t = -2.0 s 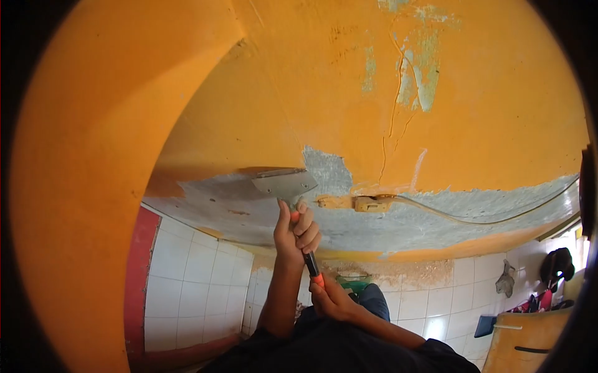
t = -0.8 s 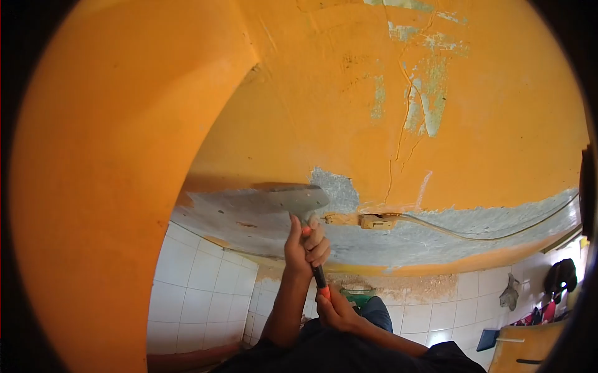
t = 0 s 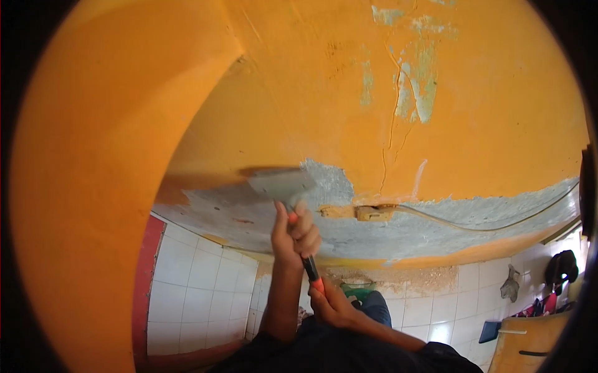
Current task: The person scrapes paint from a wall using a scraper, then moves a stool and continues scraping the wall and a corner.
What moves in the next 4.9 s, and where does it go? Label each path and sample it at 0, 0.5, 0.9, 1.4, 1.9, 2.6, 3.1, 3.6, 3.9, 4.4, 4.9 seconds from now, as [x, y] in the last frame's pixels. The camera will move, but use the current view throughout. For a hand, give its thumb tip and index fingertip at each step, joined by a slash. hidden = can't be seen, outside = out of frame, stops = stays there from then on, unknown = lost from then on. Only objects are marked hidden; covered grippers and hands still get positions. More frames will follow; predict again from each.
metal scraper with black and orange handle: [292, 216] [295, 215] [296, 215] [297, 211] [296, 218] [313, 225] [323, 228] [331, 218] [332, 221] stops
left hand: [278, 204]/[299, 217] [274, 197]/[299, 209] [275, 199]/[301, 210] [273, 196]/[299, 207] [274, 207]/[299, 215] [291, 217]/[315, 229] [317, 229]/[327, 223] [318, 219]/[336, 224] [319, 220]/[337, 227] [318, 218]/[333, 225] [315, 219]/[330, 228]
right hand: [312, 290]/[312, 291] [315, 292]/[315, 293] [314, 292]/[314, 291] [319, 290]/[320, 292] [331, 289]/[332, 292] [324, 285]/[325, 288] [342, 279]/[336, 276] [336, 280]/[340, 279] [339, 284]/[341, 287] [330, 289]/[330, 293] [325, 289]/[326, 291]

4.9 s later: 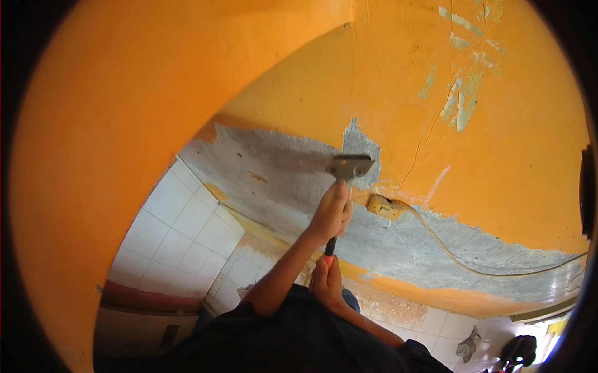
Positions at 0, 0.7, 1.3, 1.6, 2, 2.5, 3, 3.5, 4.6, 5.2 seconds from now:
metal scraper with black and orange handle: [347, 195] [351, 187] [353, 188] [349, 182] [352, 183] [354, 180] [358, 174] [361, 170] [363, 179] [369, 160]
left hand: [342, 183]/[350, 199] [344, 175]/[349, 197] [348, 172]/[355, 190] [346, 168]/[355, 185] [349, 167]/[359, 185] [351, 161]/[359, 180] [355, 162]/[363, 183] [357, 157]/[366, 176] [364, 162]/[371, 185] [363, 141]/[371, 166]

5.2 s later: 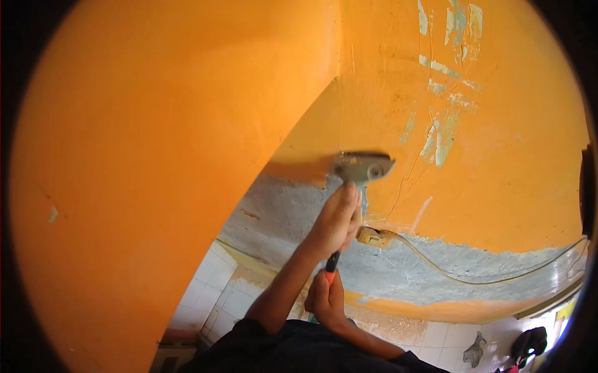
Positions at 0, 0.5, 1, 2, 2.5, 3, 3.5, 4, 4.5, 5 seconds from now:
metal scraper with black and orange handle: [356, 200] [355, 195] [352, 192] [354, 175] [351, 178] [352, 180] [351, 178] [348, 181] [350, 179] [350, 165]
left hand: [350, 185]/[358, 206] [351, 182]/[360, 204] [347, 176]/[358, 195] [347, 156]/[360, 180] [343, 153]/[361, 181] [343, 157]/[359, 184] [341, 141]/[362, 170] [342, 146]/[360, 180] [345, 147]/[363, 179] [343, 133]/[362, 167]
right hand: [318, 276]/[318, 278] [319, 275]/[320, 279] [315, 272]/[316, 275] [315, 263]/[315, 266] [311, 271]/[310, 272] [308, 273]/[309, 275] [309, 269]/[311, 271] [304, 274]/[306, 273] [303, 271]/[306, 269] [303, 262]/[305, 259]

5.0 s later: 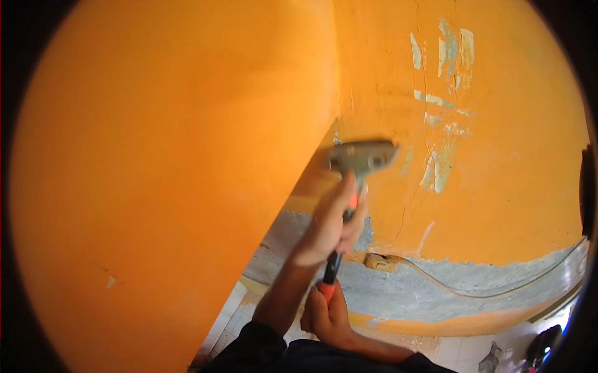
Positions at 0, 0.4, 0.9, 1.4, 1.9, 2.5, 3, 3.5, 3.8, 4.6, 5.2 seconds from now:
metal scraper with black and orange handle: [353, 200] [355, 200] [355, 203] [351, 200] [345, 196] [348, 201] [352, 197] [352, 186] [355, 192] [355, 247] [350, 248]
left hand: [345, 173]/[364, 202] [346, 172]/[367, 202] [346, 168]/[365, 201] [343, 170]/[362, 204] [336, 167]/[357, 200] [341, 163]/[360, 196] [342, 163]/[363, 197] [339, 154]/[363, 187] [340, 163]/[366, 194] [347, 232]/[364, 240] [342, 230]/[356, 247]
right hand: [312, 291]/[314, 288] [313, 294]/[315, 292] [311, 297]/[314, 295] [307, 299]/[310, 295] [297, 295]/[301, 292] [302, 286]/[306, 285] [303, 290]/[309, 286] [309, 289]/[316, 286] unknown

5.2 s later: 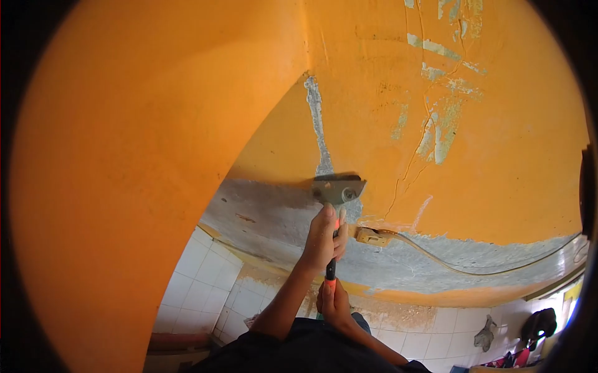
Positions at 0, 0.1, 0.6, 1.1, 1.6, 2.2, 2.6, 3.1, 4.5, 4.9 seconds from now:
metal scraper with black and orange handle: [336, 224] [335, 219] [335, 217] [335, 212] [335, 214] [328, 217] [325, 216] [325, 210] [322, 203] [323, 204]
left hand: [325, 205]/[342, 223] [321, 198]/[341, 220] [323, 197]/[342, 223] [321, 189]/[341, 217] [322, 188]/[343, 217] [318, 188]/[338, 218] [313, 187]/[333, 218] [311, 180]/[334, 213] [304, 171]/[332, 204] [308, 169]/[334, 205]
right hand: [324, 284]/[321, 290] [321, 287]/[320, 291] [316, 292]/[317, 292] [312, 290]/[312, 293] [309, 293]/[309, 295] [302, 302]/[298, 304] [299, 299]/[293, 303] stops

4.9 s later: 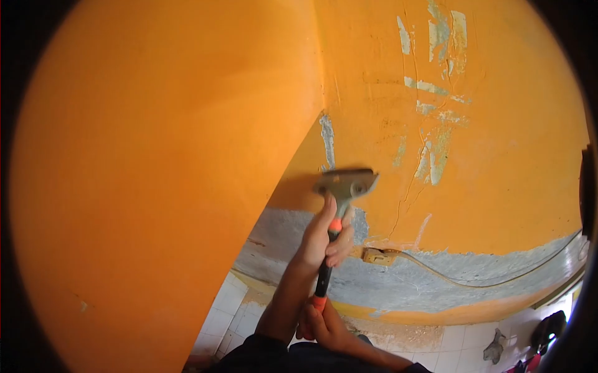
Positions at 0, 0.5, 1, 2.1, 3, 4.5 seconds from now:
metal scraper with black and orange handle: [335, 225] [338, 228] [339, 225] [336, 220] [334, 212] [334, 191]
left hand: [323, 195]/[346, 225] [323, 193]/[346, 225] [326, 193]/[349, 225] [321, 187]/[347, 221] [317, 178]/[344, 214] [314, 154]/[345, 192]
right hand: [310, 310]/[305, 314] [310, 310]/[306, 315] [312, 309]/[308, 311] [308, 307]/[305, 308] [305, 306]/[303, 304] [305, 296]/[303, 295]

